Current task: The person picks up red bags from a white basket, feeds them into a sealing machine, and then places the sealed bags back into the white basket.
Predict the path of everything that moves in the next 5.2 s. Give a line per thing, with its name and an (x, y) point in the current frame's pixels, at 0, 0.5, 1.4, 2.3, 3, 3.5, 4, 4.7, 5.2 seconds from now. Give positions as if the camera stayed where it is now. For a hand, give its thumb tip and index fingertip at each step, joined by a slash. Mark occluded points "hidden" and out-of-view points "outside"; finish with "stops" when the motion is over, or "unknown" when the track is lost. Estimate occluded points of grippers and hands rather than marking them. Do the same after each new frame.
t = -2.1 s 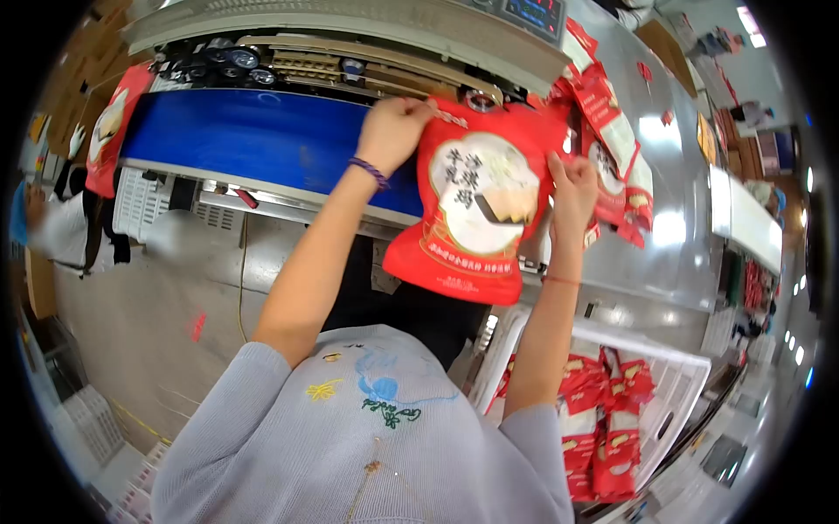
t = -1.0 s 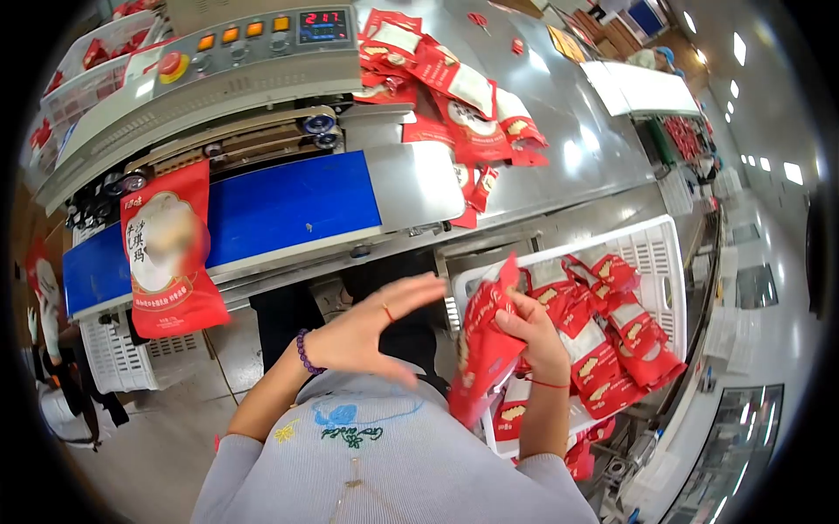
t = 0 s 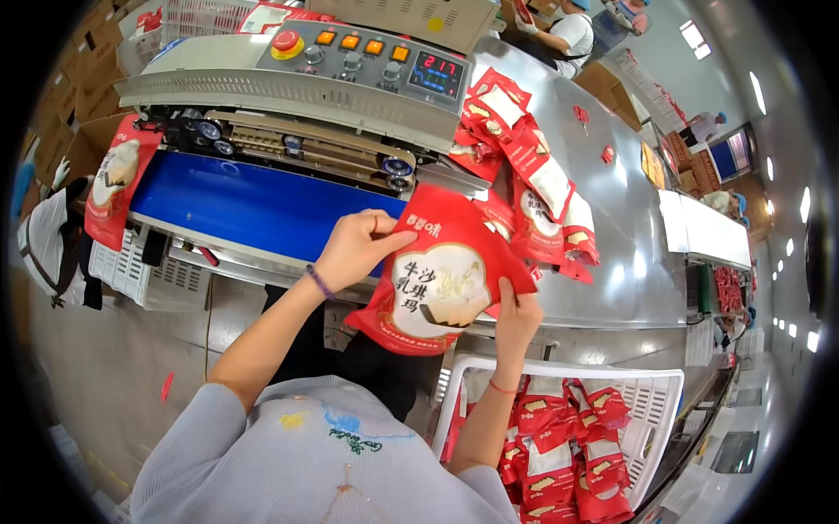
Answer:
red snack bag: (439, 275) (423, 262) (375, 229) (375, 229) (375, 229) (375, 229) hidden hidden hidden
red snack bag: hidden hidden (547, 431) (526, 391) (439, 273) (366, 252) (387, 222) stops
red snack bag: hidden hidden hidden hidden hidden hidden (564, 410) (572, 380) (442, 293)
left hand: (409, 231)/(403, 228) (402, 195)/(398, 203) (435, 293)/(443, 294) (468, 375)/(486, 332) (420, 203)/(418, 216) (327, 176)/(327, 191) (437, 304)/(437, 313) (484, 345)/(514, 300) (394, 263)/(401, 259)
right hand: (505, 277)/(501, 283) (507, 225)/(522, 244) (567, 446)/(567, 446) (557, 409)/(571, 400) (517, 247)/(529, 255) (453, 202)/(464, 213) (590, 406)/(590, 413) (608, 408)/(621, 399) (490, 313)/(487, 302)

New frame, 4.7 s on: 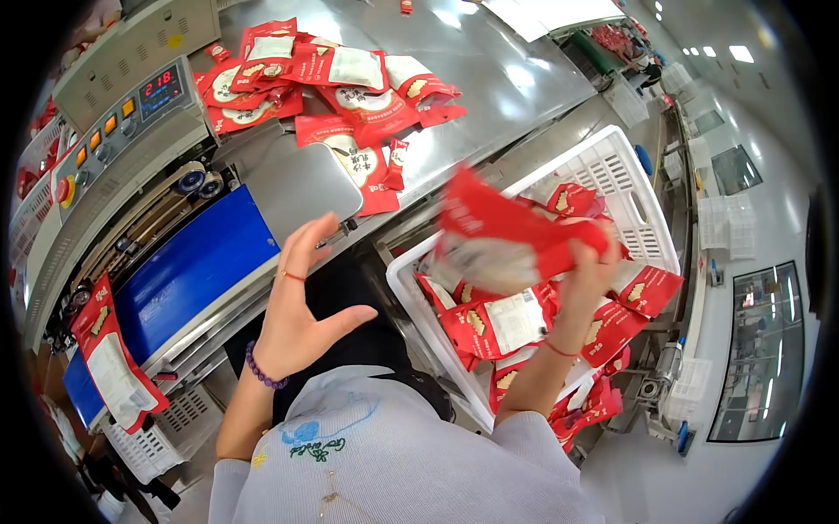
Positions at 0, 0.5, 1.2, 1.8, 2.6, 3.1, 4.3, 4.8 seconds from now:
red snack bag: (505, 242) (293, 280) (286, 247) (196, 293) (196, 293) (196, 293) hidden hidden
red snack bag: (501, 322) (501, 322) (501, 322) (501, 322) (415, 331) (288, 312) (252, 276) (203, 338)
left hand: (365, 293)/(350, 231) (238, 295)/(246, 283) (205, 222)/(216, 228) (126, 319)/(138, 308) (324, 404)/(291, 299) (292, 350)/(266, 319) (187, 236)/(197, 243) outside
right hand: (575, 237)/(581, 218) (358, 252)/(351, 242) (305, 157)/(323, 147) (479, 297)/(457, 286) (435, 283)/(437, 273) (332, 264)/(338, 236) (284, 179)/(299, 170) (415, 253)/(412, 254)

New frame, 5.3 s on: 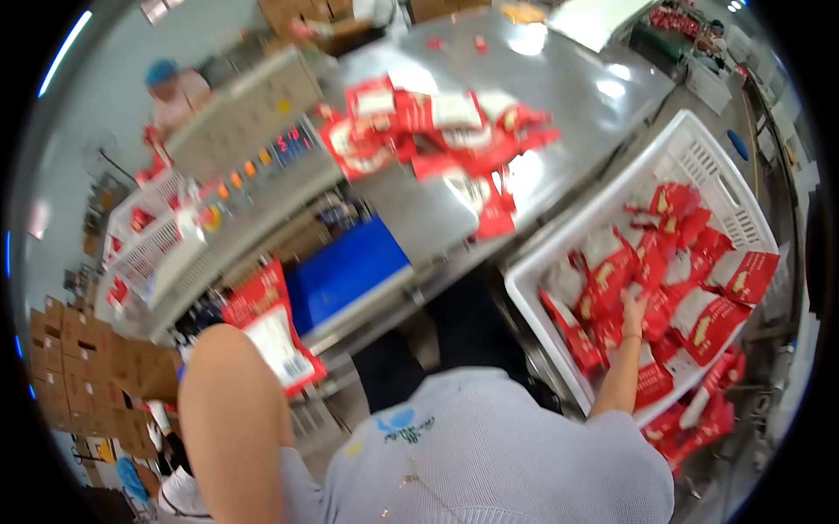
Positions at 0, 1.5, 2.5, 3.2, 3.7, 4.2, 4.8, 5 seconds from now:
red snack bag: (610, 282) (537, 225) (377, 321) (409, 247) (370, 262) (316, 281) stops
red snack bag: hidden hidden hidden hidden hidden (555, 315) (353, 356) (296, 323)
left hand: outside outside (392, 329)/(379, 309) (374, 220)/(384, 231) (314, 262)/(317, 263) (371, 292)/(382, 290) (445, 346)/(434, 309) (379, 301)/(374, 289)
right hand: (623, 286)/(626, 284) (593, 232)/(590, 207) (444, 300)/(442, 283) (452, 172)/(462, 171) (396, 193)/(405, 195) (569, 343)/(584, 333) (477, 304)/(454, 300) (444, 299)/(446, 267)

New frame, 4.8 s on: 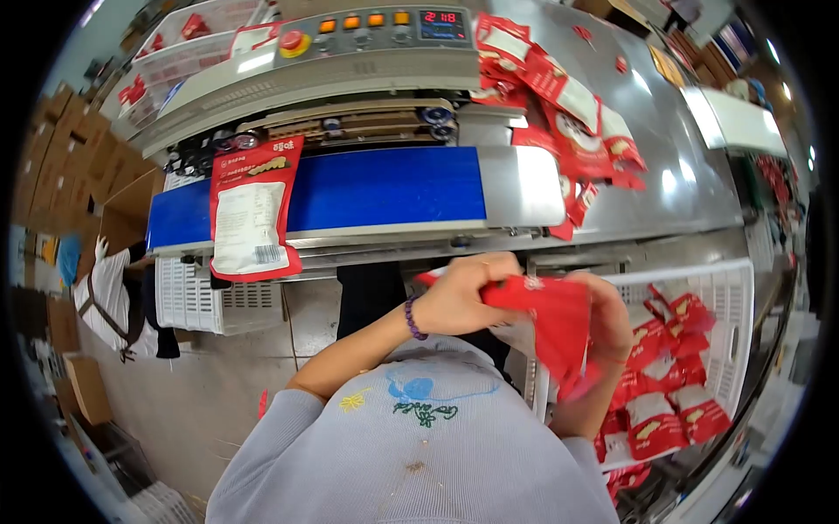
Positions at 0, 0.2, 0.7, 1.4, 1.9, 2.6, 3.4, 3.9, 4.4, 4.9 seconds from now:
red snack bag: (540, 327) (485, 248) (484, 194) (441, 181) (256, 188) (256, 188) (256, 188) (256, 188) hidden hidden
red snack bag: hidden hidden hidden hidden (565, 396) (500, 259) (529, 201) (491, 180) (239, 191) (239, 191)
red snack bag: (655, 426) (655, 426) (655, 426) (655, 426) (655, 426) (655, 426) (655, 426) (655, 426) (659, 396) (660, 381)
left hand: (511, 319)/(524, 278) (478, 239)/(470, 221) (467, 146)/(462, 152) (383, 141)/(381, 150) (490, 214)/(500, 212) (486, 258)/(482, 248) (477, 149)/(472, 157) (429, 133)/(430, 142) (471, 173)/(478, 184) (540, 244)/(545, 247)
right hand: (591, 306)/(555, 284) (533, 273)/(543, 242) (558, 177)/(560, 179) (520, 146)/(524, 145) (583, 406)/(591, 406) (549, 266)/(554, 221) (576, 187)/(583, 200) (532, 137)/(548, 143) (630, 235)/(626, 232) (658, 385)/(665, 385)

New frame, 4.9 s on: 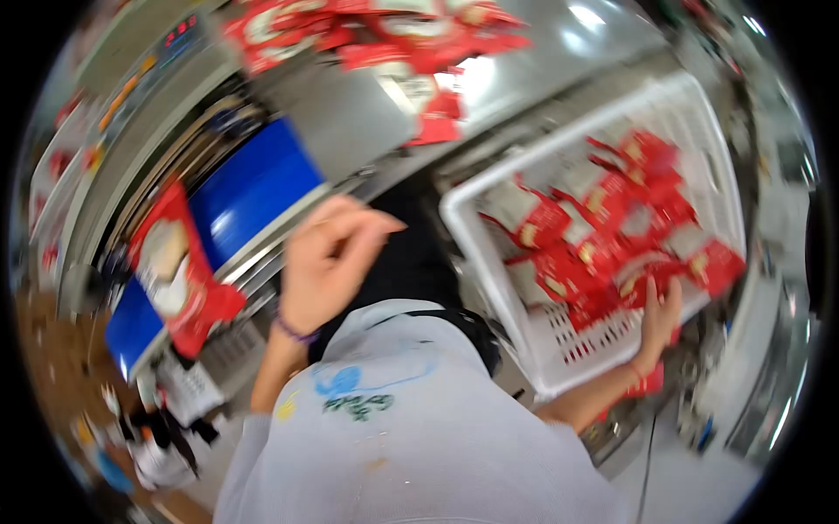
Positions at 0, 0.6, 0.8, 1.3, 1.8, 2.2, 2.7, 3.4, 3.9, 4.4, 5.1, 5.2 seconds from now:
red snack bag: (652, 282) (270, 376) (214, 347) (282, 204) (236, 244) (207, 225) (207, 225) (207, 225) (207, 225) (207, 225) hidden hidden
red snack bag: (705, 258) (705, 258) (705, 258) (705, 258) (705, 258) (705, 258) (703, 248) (266, 353) (310, 209) (286, 205) (218, 233) (218, 233)
left hand: (376, 227)/(387, 225) (340, 361)/(338, 311) (283, 282)/(290, 264) (278, 150)/(294, 163) (224, 173)/(233, 175) (167, 223)/(174, 208) (319, 171)/(331, 168) (360, 313)/(352, 272) (283, 176)/(295, 177) (221, 166)/(228, 178) (160, 263)/(173, 247) (177, 255)/(196, 241)
right hand: (653, 278)/(662, 274) (387, 296)/(413, 246) (466, 219)/(398, 177) (397, 95)/(397, 96) (318, 99)/(341, 99) (484, 78)/(497, 72) (704, 264)/(716, 284) (483, 275)/(509, 177) (415, 133)/(418, 125) (334, 93)/(354, 87) (568, 209)/(582, 210) (560, 228)/(578, 224)

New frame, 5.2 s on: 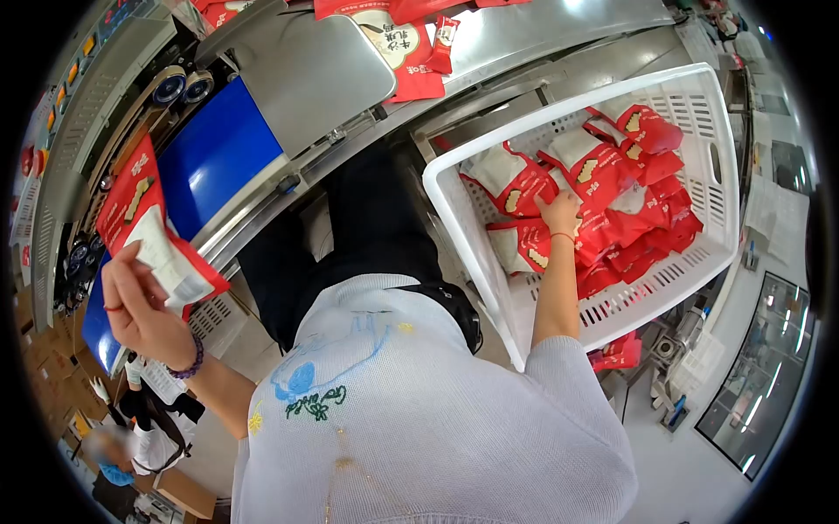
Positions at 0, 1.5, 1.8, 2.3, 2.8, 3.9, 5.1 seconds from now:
red snack bag: (583, 168) (329, 128) (305, 129) (203, 188) (203, 188) (203, 188) hidden
red snack bag: hidden hidden hidden hidden (620, 196) (226, 217) (156, 225)
left hand: (115, 263)/(134, 242) (221, 118)/(241, 126) (197, 121)/(209, 123) (108, 250)/(115, 236) (182, 252)/(200, 240) (203, 151)/(216, 154) (109, 247)/(123, 228)
right hand: (547, 197)/(566, 195) (358, 39)/(362, 33) (307, 26)/(340, 20) (380, 60)/(378, 61) (611, 179)/(611, 183) (392, 83)/(404, 79) (546, 169)/(561, 172)

